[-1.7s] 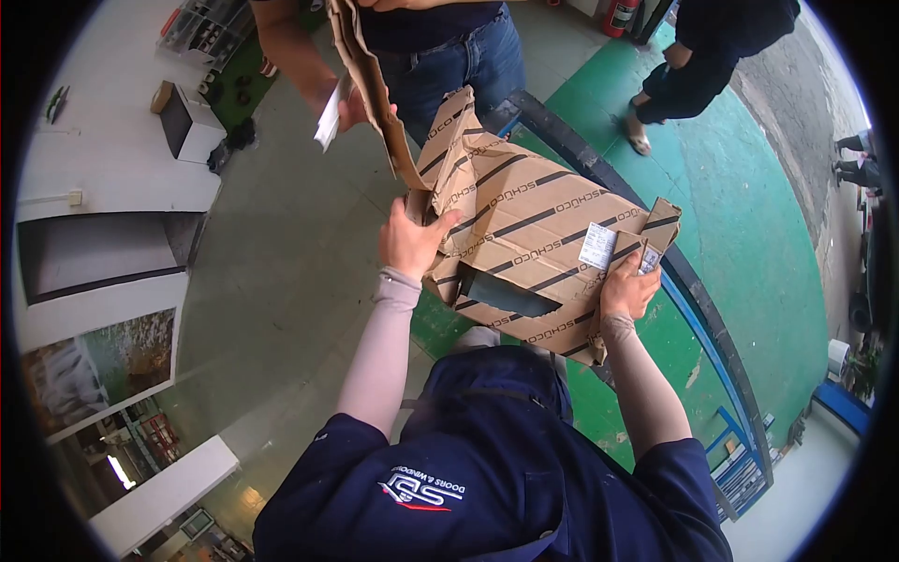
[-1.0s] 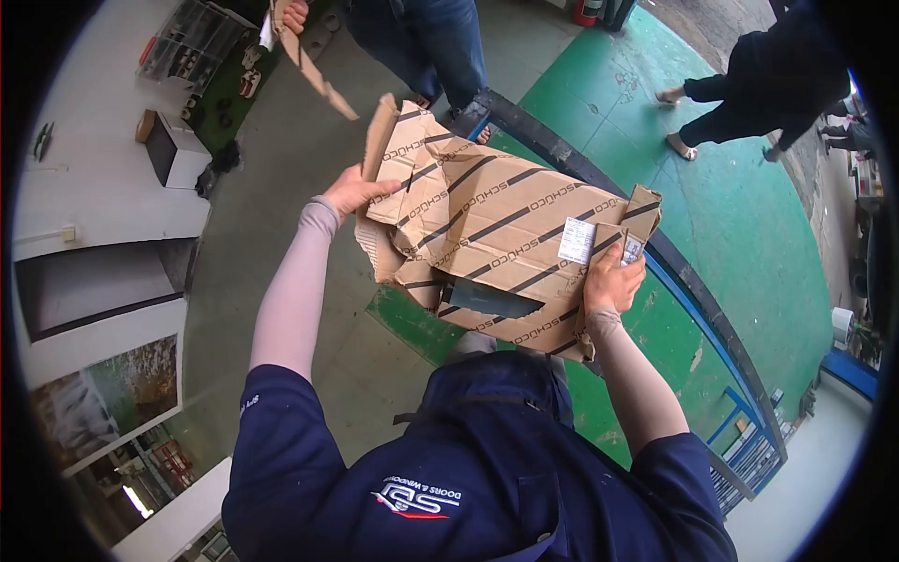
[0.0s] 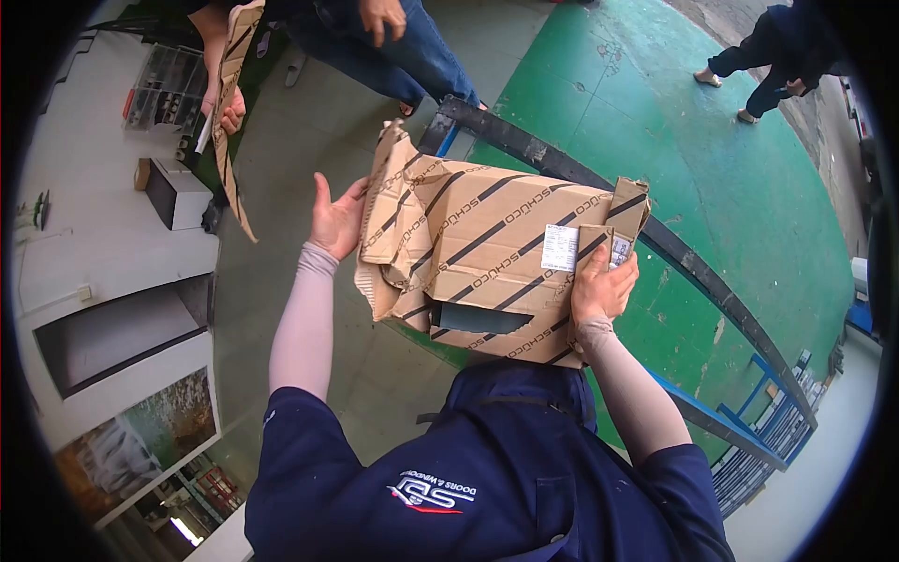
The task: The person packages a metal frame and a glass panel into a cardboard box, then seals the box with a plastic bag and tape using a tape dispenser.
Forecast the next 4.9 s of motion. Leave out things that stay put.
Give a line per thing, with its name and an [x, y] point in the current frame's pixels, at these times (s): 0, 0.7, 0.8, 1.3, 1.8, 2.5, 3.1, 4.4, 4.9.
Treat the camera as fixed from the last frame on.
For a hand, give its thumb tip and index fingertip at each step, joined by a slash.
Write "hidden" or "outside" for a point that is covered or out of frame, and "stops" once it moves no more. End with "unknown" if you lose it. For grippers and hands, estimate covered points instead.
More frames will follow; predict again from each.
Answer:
Schüco cardboard-wrapped package: [499, 250] [491, 242] [490, 241] [506, 241] [517, 248] [520, 245] [515, 260] [530, 253] [533, 254]
torn cardboard strip: [589, 267] [592, 267] [592, 267] [593, 267] [589, 269] [592, 264] hidden [587, 271] [580, 283]
left hand: [320, 171]/[381, 174] [414, 148]/[448, 156] [419, 147]/[452, 154] [417, 151]/[447, 151] [448, 158]/[442, 151] [492, 210]/[478, 166] [494, 215]/[467, 175] [486, 221]/[474, 179] [470, 234]/[450, 172]
right hand: [601, 249]/[636, 255] [575, 248]/[637, 253] [575, 248]/[637, 253] [575, 248]/[636, 255] [575, 249]/[638, 255] [576, 247]/[637, 255] [515, 225]/[559, 203] [591, 253]/[635, 257] [593, 255]/[635, 258]

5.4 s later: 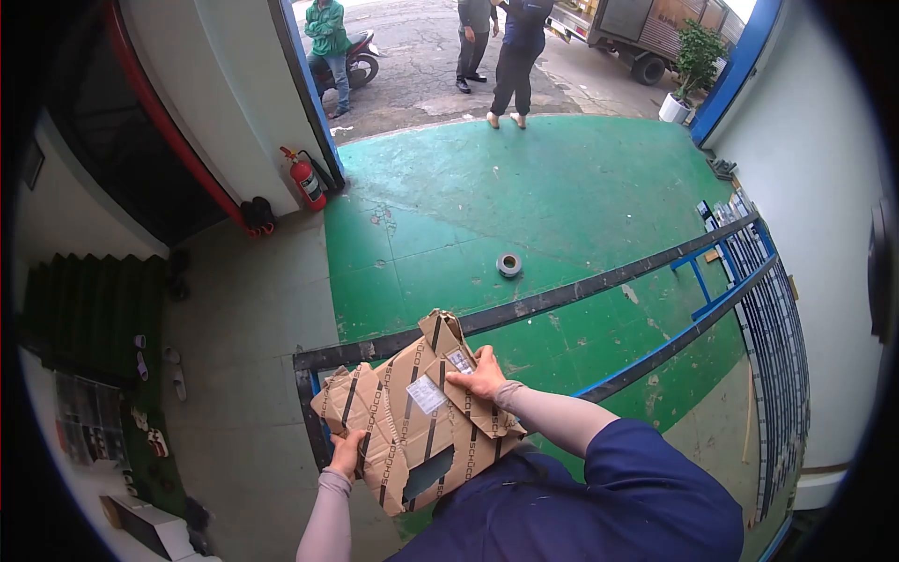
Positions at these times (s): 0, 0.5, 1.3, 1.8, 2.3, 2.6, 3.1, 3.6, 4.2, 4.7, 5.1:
Schüco cardboard-wrapped package: [414, 414] [417, 413] [496, 374] [496, 379] [497, 378] [510, 368] [513, 367] [491, 380] [484, 388] [493, 381] [493, 380]
torn cardboard strip: [468, 398] [469, 399] [545, 368] [545, 370] [543, 369] [552, 364] [557, 362] [550, 350] [519, 419] [477, 447] [482, 434]
left hand: [362, 429]/[335, 433] [366, 429]/[341, 416] [447, 374]/[417, 365] [471, 367]/[436, 349] [516, 364]/[445, 353] [512, 361]/[451, 355] [555, 336]/[532, 324] [578, 357]/[555, 364] [549, 399]/[544, 399] [481, 452]/[480, 437] [496, 431]/[482, 447]
right hand: [449, 375]/[477, 354] [449, 375]/[457, 357] [537, 341]/[537, 332] [536, 341]/[540, 333] [536, 344]/[541, 335] [554, 342]/[558, 315] [541, 323]/[550, 323] [536, 320]/[523, 319] [522, 348]/[523, 330] stops

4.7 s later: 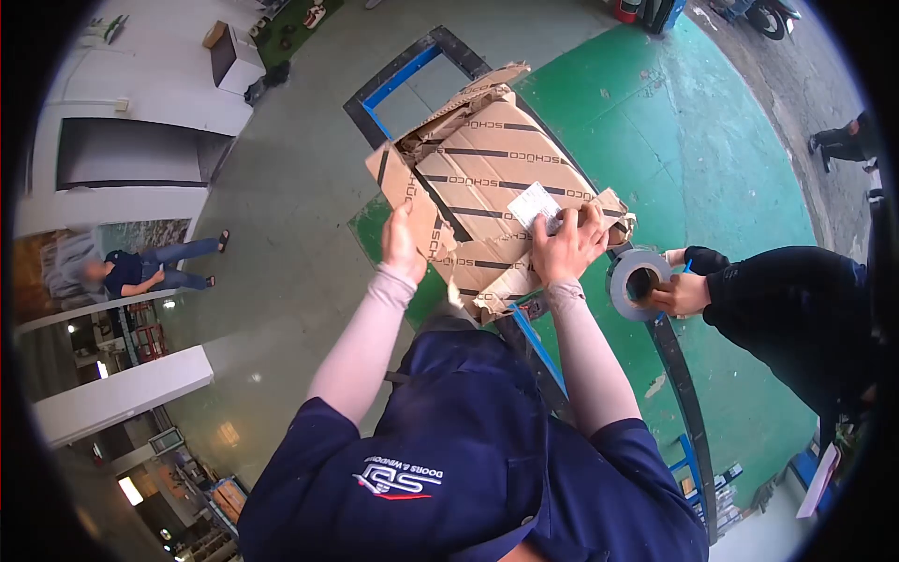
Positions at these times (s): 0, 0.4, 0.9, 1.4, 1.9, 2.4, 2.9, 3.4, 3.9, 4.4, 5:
Schüco cardboard-wrapped package: [494, 194] [496, 194] [493, 194] [491, 195] [486, 191] [486, 192] [487, 187] [503, 190] [502, 189] [508, 196] [508, 214]
torn cardboard strip: [413, 201] [435, 207] [432, 219] [434, 225] [436, 225] stops
left hand: [405, 202]/[425, 199] [440, 218]/[419, 211] [456, 215]/[427, 194] [460, 255]/[434, 199] [464, 250]/[448, 204] [425, 201]/[405, 154] [440, 98]/[463, 128] [456, 135]/[463, 121] [488, 165]/[493, 113] [525, 212]/[508, 130] [537, 229]/[516, 144]

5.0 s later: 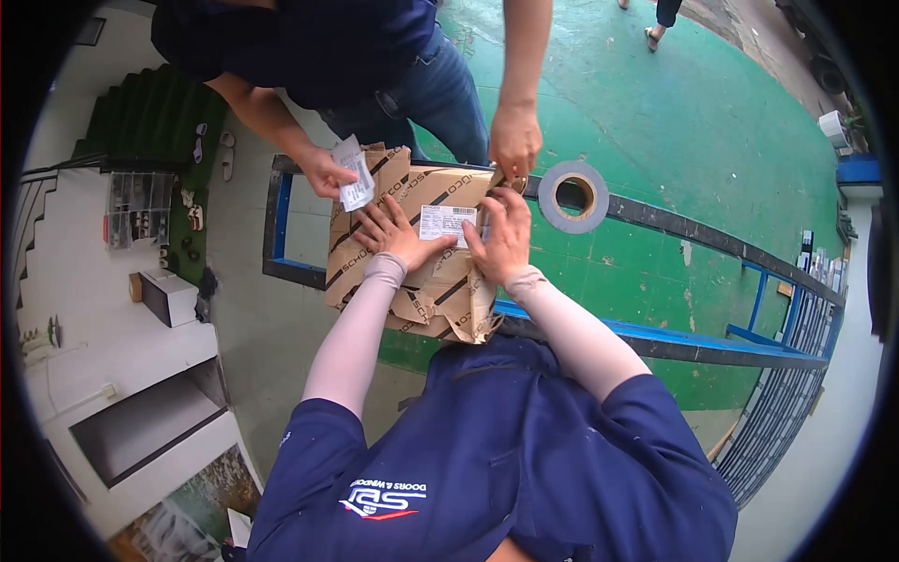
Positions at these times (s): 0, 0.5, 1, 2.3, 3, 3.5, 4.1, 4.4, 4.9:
grey tape roll: [573, 197] [573, 197] [573, 197] [573, 197] [575, 191] [653, 210] stops
left hand: [452, 239]/[382, 195] [453, 239]/[383, 198] [504, 265]/[450, 214] [496, 260]/[503, 240] [525, 242]/[505, 210] [514, 218]/[505, 195] [494, 288]/[486, 260] [462, 302]/[433, 269] [454, 279]/[431, 268]
right hand: [468, 226]/[485, 201] [530, 218]/[540, 217] [496, 276]/[510, 264] [518, 179]/[535, 167] [548, 217]/[560, 186] [635, 242]/[646, 222] [509, 250]/[528, 236] [511, 244]/[521, 236] [509, 220]/[528, 210]

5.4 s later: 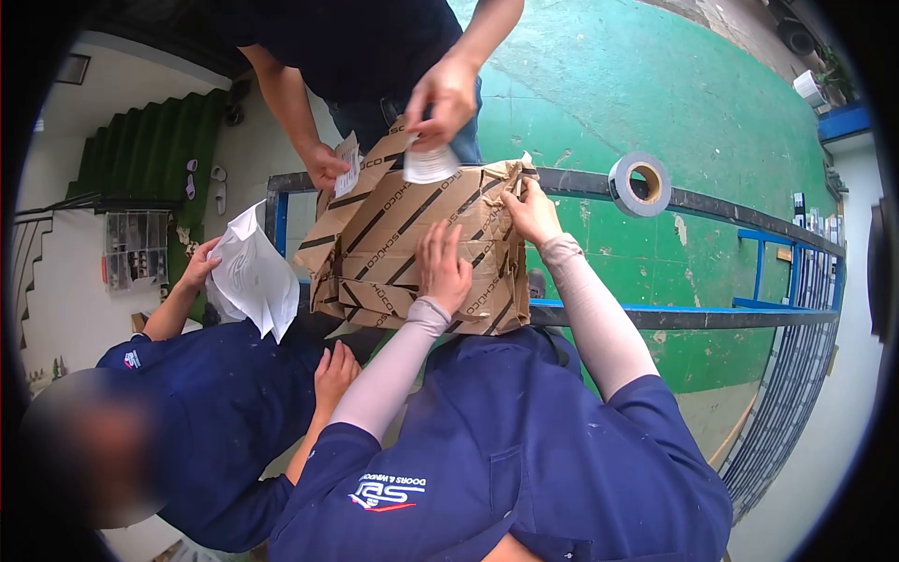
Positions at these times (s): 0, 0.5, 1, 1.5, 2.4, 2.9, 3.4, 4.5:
left hand: [469, 257]/[456, 224] [502, 198]/[480, 161] [497, 195]/[479, 163] [498, 194]/[477, 164] [495, 194]/[475, 160] [495, 192]/[473, 162] [488, 187]/[468, 160] [484, 194]/[484, 175]
right hand: [504, 196]/[526, 179] [512, 189]/[510, 189] [554, 175]/[538, 179] [516, 179]/[516, 159] [515, 173]/[506, 167] [513, 174]/[507, 172] [513, 182]/[509, 179] [489, 174]/[488, 179]

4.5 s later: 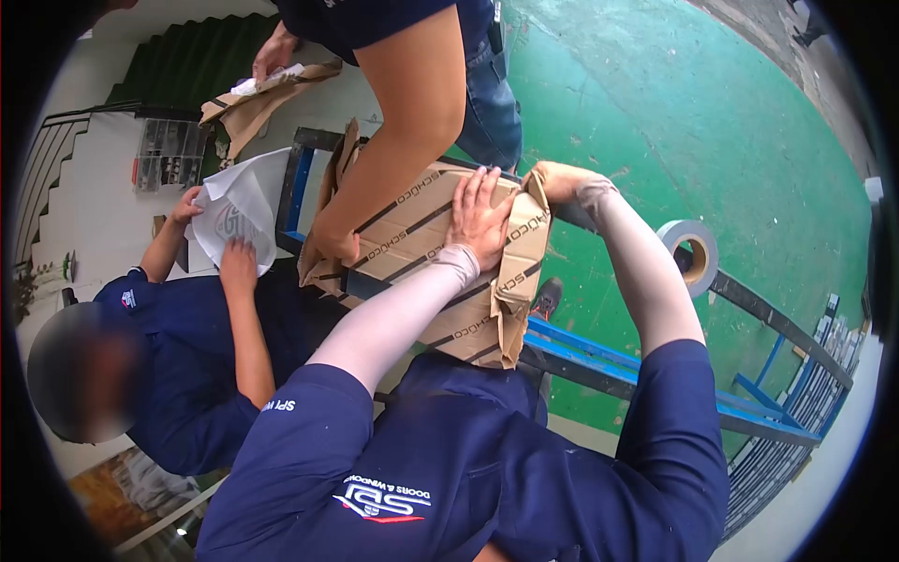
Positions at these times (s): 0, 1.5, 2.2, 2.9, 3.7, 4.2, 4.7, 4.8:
Schüco cardboard-wrapped package: [428, 253] [409, 249] [419, 253] [417, 257] [416, 247] [418, 255] [441, 259] [443, 259]
left hand: [509, 216]/[516, 194] [475, 194]/[486, 174] [462, 213]/[478, 207] [508, 244]/[489, 228] [384, 244]/[366, 221] [449, 273]/[430, 243] stops
right hand: [523, 191]/[521, 193] [487, 165]/[528, 174] [497, 180]/[522, 166] [494, 175]/[516, 161] [483, 169]/[497, 177] [486, 167]/[497, 166] [573, 201]/[595, 190] [568, 200]/[592, 192]

